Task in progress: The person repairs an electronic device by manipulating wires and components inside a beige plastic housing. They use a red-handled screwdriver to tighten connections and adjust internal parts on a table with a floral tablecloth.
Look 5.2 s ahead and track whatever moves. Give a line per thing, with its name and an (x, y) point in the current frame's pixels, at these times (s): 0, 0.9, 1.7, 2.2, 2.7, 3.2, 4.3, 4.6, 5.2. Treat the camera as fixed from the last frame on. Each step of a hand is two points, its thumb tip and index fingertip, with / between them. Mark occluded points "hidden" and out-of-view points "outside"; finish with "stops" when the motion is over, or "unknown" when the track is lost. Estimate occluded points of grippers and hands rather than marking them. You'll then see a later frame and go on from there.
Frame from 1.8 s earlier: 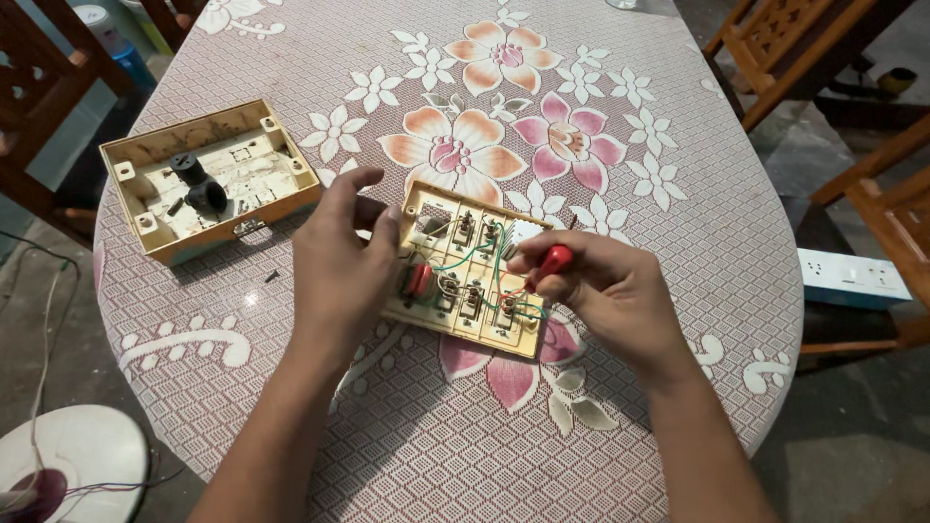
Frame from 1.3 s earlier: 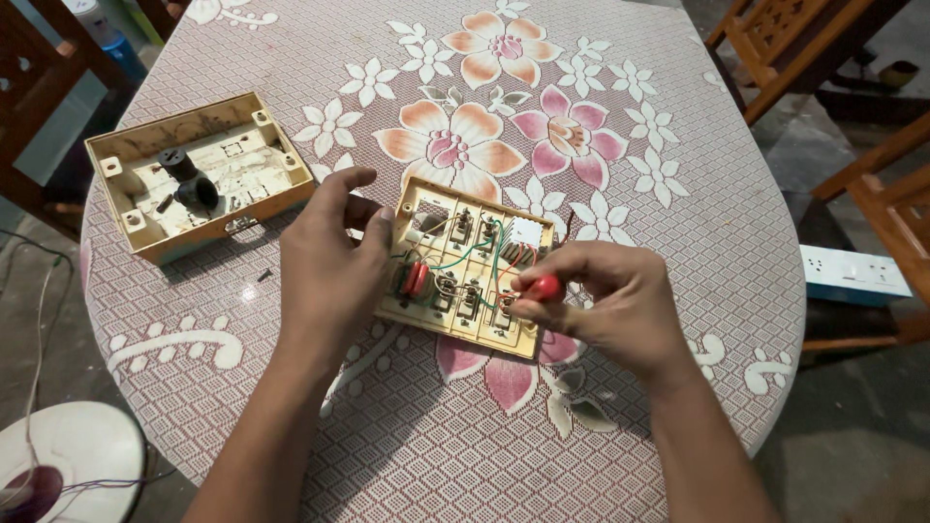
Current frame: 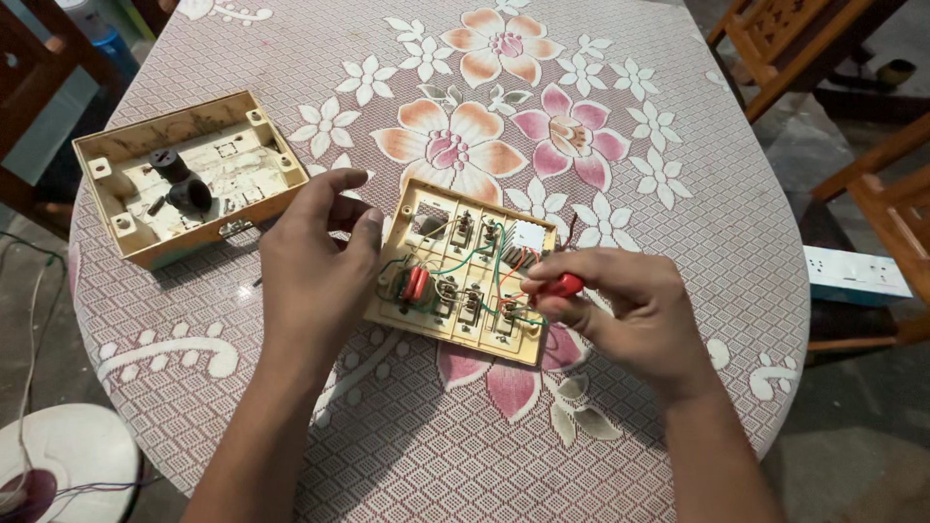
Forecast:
red-handled screwdriver: (558, 286) (561, 269) (554, 281) (550, 274) (563, 267) (562, 268) (563, 280) (561, 280) (558, 274)
right hand: (545, 312)/(538, 278) (536, 298)/(533, 266) (539, 300)/(538, 270) (531, 287)/(530, 266) (551, 287)/(541, 250) (552, 289)/(539, 257) (542, 299)/(545, 279) (537, 295)/(542, 279) (531, 283)/(543, 271)

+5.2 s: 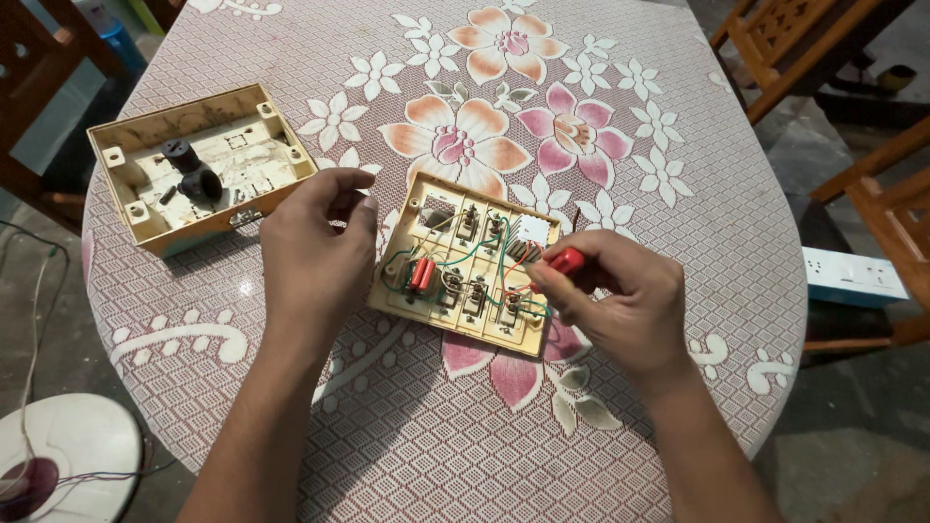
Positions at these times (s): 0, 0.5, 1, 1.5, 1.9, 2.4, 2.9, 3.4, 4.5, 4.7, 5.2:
red-handled screwdriver: (561, 264) (554, 261) (558, 264) (564, 270) (567, 256) (560, 258) (567, 252) (565, 254) (572, 252) (588, 250) (600, 266)
left hand: (368, 201)/(368, 182) (368, 202)/(368, 181) (366, 202)/(366, 181) (368, 201)/(365, 182) (367, 203)/(366, 183) (367, 202)/(364, 182) (400, 245)/(400, 238) (390, 251)/(388, 250) (386, 272)/(380, 284) (381, 269)/(383, 283) (379, 270)/(388, 288)
right hand: (534, 273)/(546, 262) (528, 268)/(540, 261) (557, 273)/(536, 255) (568, 272)/(549, 271) (570, 262)/(547, 257) (561, 273)/(543, 249) (568, 272)/(548, 244) (570, 274)/(547, 247) (566, 249)/(559, 237) (602, 241)/(586, 229) (606, 224)/(581, 222)

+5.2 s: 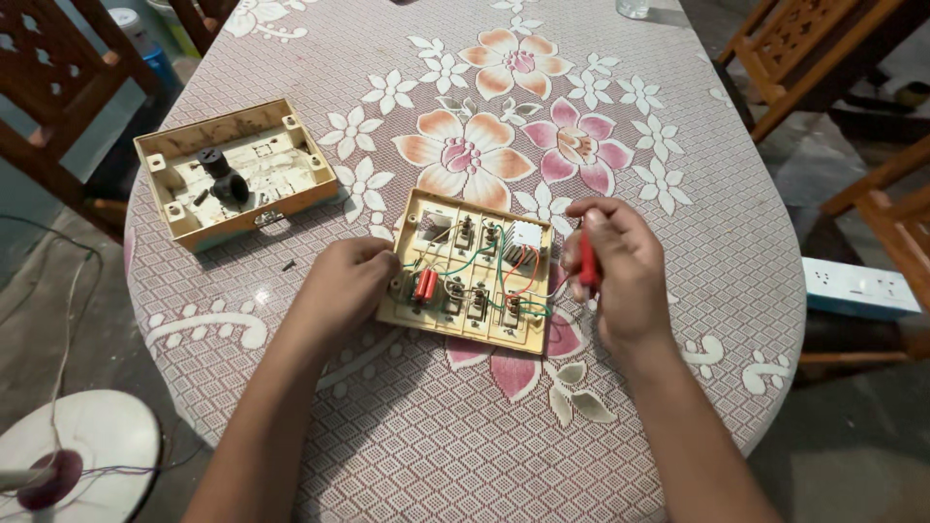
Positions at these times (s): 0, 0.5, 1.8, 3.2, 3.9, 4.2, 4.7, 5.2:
red-handled screwdriver: (589, 259) (584, 246) (541, 149) hidden hidden hidden hidden hidden
left hand: (389, 262)/(397, 279) (385, 229)/(382, 250) (514, 180)/(520, 173) (460, 202)/(468, 195) (469, 230)/(479, 221) (444, 193)/(439, 185) (439, 196)/(434, 201) (438, 197)/(431, 203)
right hand: (593, 220)/(572, 219) (584, 218)/(571, 203) (537, 130)/(545, 128) (506, 216)/(498, 215) (506, 224)/(508, 218) (507, 234)/(516, 231) (515, 238)/(522, 236) (526, 226)/(526, 222)

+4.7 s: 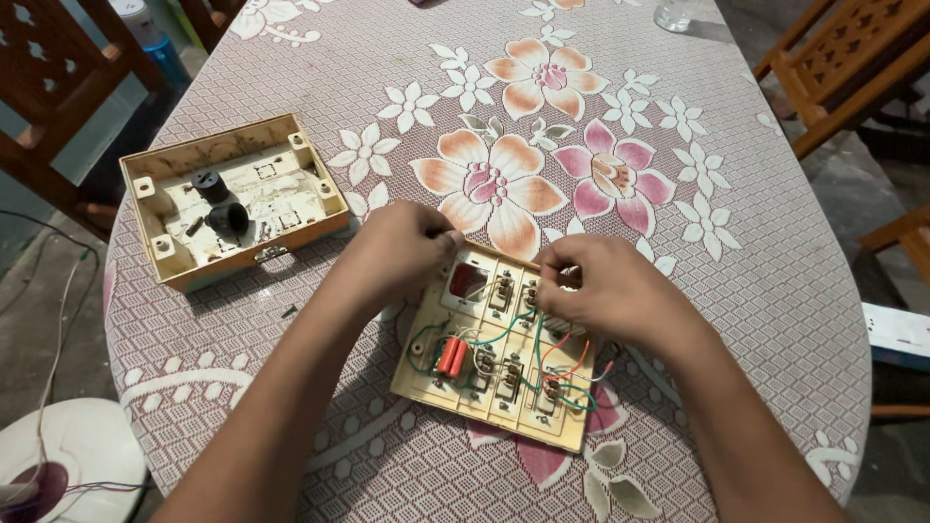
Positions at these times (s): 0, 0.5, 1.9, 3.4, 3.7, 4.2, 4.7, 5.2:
left hand: (460, 239)/(453, 240) (459, 240)/(450, 243) (515, 271)/(516, 258) (525, 288)/(521, 274) (511, 278)/(508, 278) (515, 266)/(506, 266) (508, 266)/(505, 271) (518, 285)/(515, 284)
right hand: (548, 294)/(556, 290) (564, 283)/(562, 276) (547, 260)/(541, 247) (547, 267)/(542, 264) (559, 272)/(549, 264) (557, 279)/(546, 260) (548, 277)/(547, 258) (549, 277)/(546, 259)

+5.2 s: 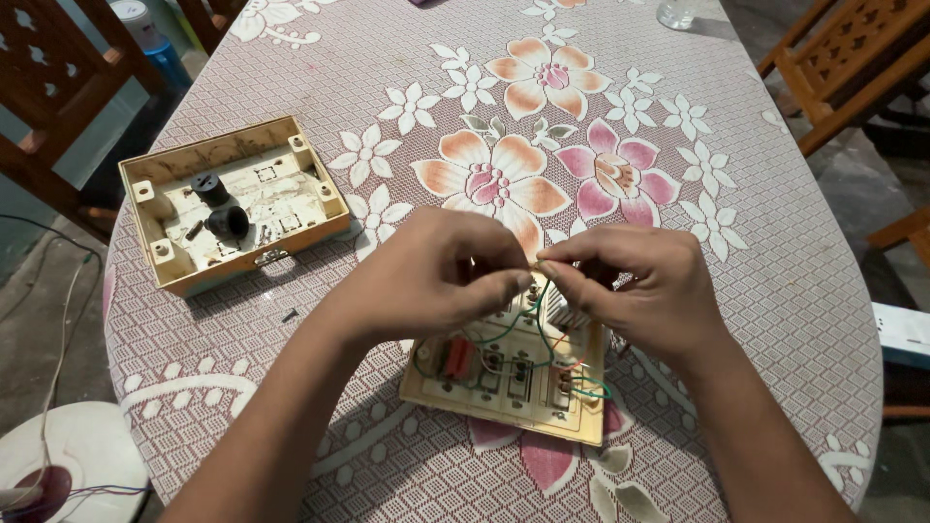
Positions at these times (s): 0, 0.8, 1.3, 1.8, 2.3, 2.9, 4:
left hand: (519, 285)/(516, 284) (527, 269)/(525, 271) (507, 263)/(506, 259) (508, 262)/(502, 258) (505, 272)/(498, 287) (490, 275)/(494, 274) (490, 266)/(489, 266)

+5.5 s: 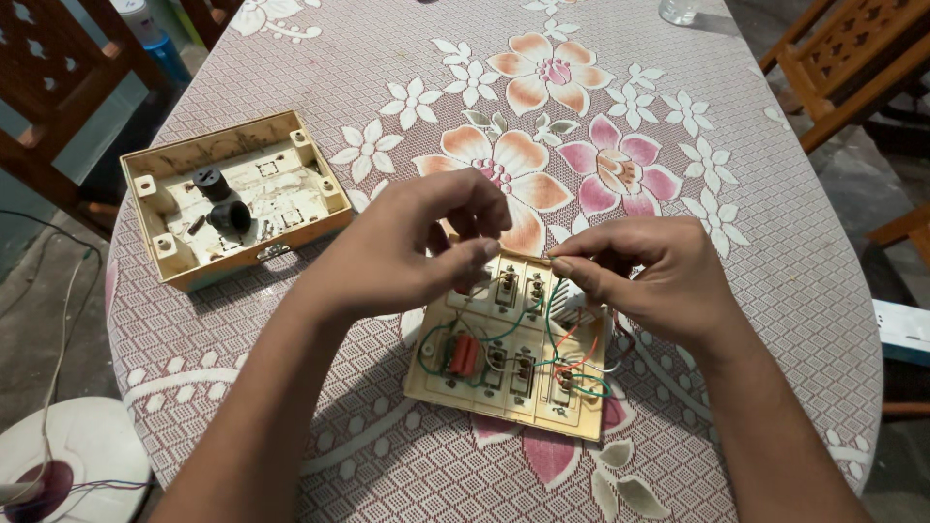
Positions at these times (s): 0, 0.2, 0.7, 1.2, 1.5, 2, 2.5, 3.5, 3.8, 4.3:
left hand: (499, 250)/(500, 235) (511, 267)/(509, 252) (498, 262)/(493, 255) (506, 263)/(504, 262) (510, 257)/(503, 268) (512, 276)/(508, 257) (508, 262)/(501, 256) (515, 260)/(508, 258) (520, 261)/(504, 258) (523, 268)/(513, 260)

